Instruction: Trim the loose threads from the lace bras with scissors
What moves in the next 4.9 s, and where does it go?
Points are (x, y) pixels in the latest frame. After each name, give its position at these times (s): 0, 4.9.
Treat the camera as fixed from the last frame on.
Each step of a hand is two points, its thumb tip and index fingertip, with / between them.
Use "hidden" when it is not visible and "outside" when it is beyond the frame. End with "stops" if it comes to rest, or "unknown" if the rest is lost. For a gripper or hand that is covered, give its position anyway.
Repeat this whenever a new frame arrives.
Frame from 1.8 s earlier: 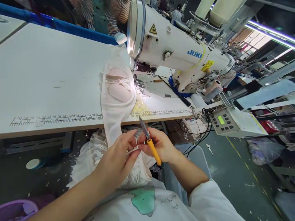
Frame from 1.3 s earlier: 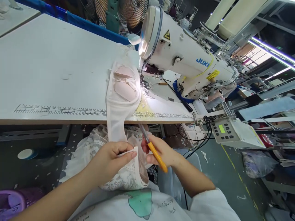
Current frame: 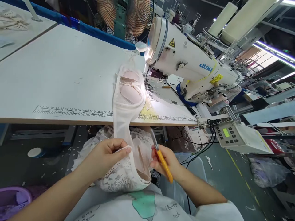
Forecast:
scissors with red and orange handles: (159, 153) (169, 159)
pale pink lace bra: (127, 169) (93, 182)
right hand: (148, 169)/(155, 164) (152, 161)/(155, 158)

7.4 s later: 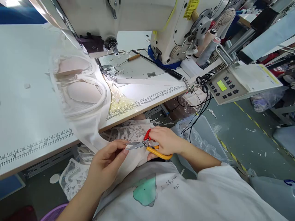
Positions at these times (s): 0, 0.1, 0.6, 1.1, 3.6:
scissors with red and orange handles: (148, 145) (148, 144) (148, 146) (148, 146) outside
pale pink lace bra: (129, 163) (128, 162) (128, 162) (127, 162) (140, 158)
pale pink lace bra: (83, 95) (83, 95) (83, 95) (83, 95) (41, 108)
right hand: (145, 160)/(151, 143) (146, 157)/(152, 144) (143, 162)/(154, 147) (143, 168)/(152, 147) outside

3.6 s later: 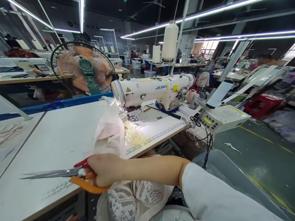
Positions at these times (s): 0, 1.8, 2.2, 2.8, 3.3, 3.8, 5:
scissors with red and orange handles: (74, 173) (139, 203) (118, 189) (119, 187) (111, 189) (110, 192) (136, 207)
pale pink lace bra: (110, 140) outside outside outside (125, 220) (126, 220) outside
right hand: (88, 183)/(89, 176) (134, 213)/(135, 211) (128, 193)/(129, 189) (127, 195)/(131, 183) (125, 190)/(128, 181) (126, 191)/(128, 183) outside/(147, 212)

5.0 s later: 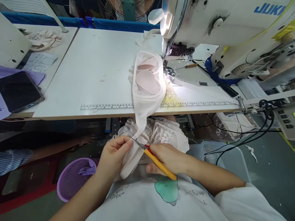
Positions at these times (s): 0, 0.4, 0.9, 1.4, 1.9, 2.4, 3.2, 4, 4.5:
scissors with red and orange handles: (148, 151) (149, 150) (160, 145) (195, 136) (176, 140) (160, 147) (179, 148) (181, 149) (181, 142)
pale pink lace bra: (133, 158) (133, 158) (142, 163) (151, 156) (153, 150) (140, 158) (145, 155) (147, 156) (149, 154)
left hand: (135, 142)/(132, 148) (135, 142)/(132, 148) (148, 151)/(152, 155) (136, 150)/(142, 151) (147, 148)/(147, 152) (119, 156)/(125, 153) (136, 137)/(135, 133) (130, 142)/(129, 145) unknown
right hand: (142, 174)/(157, 159) (142, 170)/(156, 159) (151, 152)/(155, 145) (178, 143)/(181, 142) (173, 144)/(172, 139) (163, 153)/(167, 150) (167, 149)/(173, 148) (169, 149)/(177, 149) (172, 149)/(177, 143)

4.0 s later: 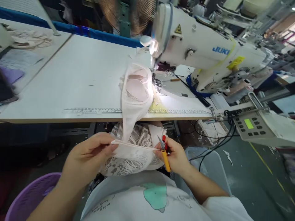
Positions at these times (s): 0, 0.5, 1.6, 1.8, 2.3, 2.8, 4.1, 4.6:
scissors with red and orange handles: (164, 152) (164, 144) (147, 143) (148, 151) (147, 154) (144, 153) (180, 137) (179, 129)
pale pink lace bra: (131, 158) (134, 157) (126, 157) (122, 158) (120, 156) (116, 152) (131, 145) (138, 146)
right hand: (153, 152)/(161, 152) (155, 151)/(160, 145) (138, 161)/(144, 142) (138, 163)/(145, 149) (140, 160)/(148, 156) (136, 158)/(146, 154) (171, 143)/(170, 141) (173, 138)/(173, 135)

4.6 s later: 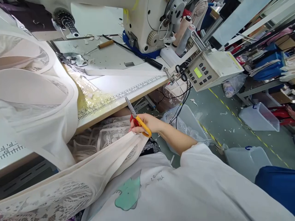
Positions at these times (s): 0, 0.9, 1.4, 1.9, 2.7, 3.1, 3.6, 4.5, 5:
scissors with red and orange handles: (136, 118) (156, 140) (137, 135) (143, 132) (110, 163) (111, 163) (112, 164) (118, 168) (114, 164)
pale pink lace bra: (78, 187) outside (58, 204) (85, 189) (66, 218) outside (65, 219) (61, 209) (83, 194)
right hand: (131, 136)/(134, 128) (139, 154)/(144, 152) (127, 146)/(133, 140) (131, 142)/(137, 135) (105, 195)/(125, 158) (103, 185)/(124, 160) (97, 192)/(116, 159) (115, 176)/(120, 170) (113, 169)/(123, 162)

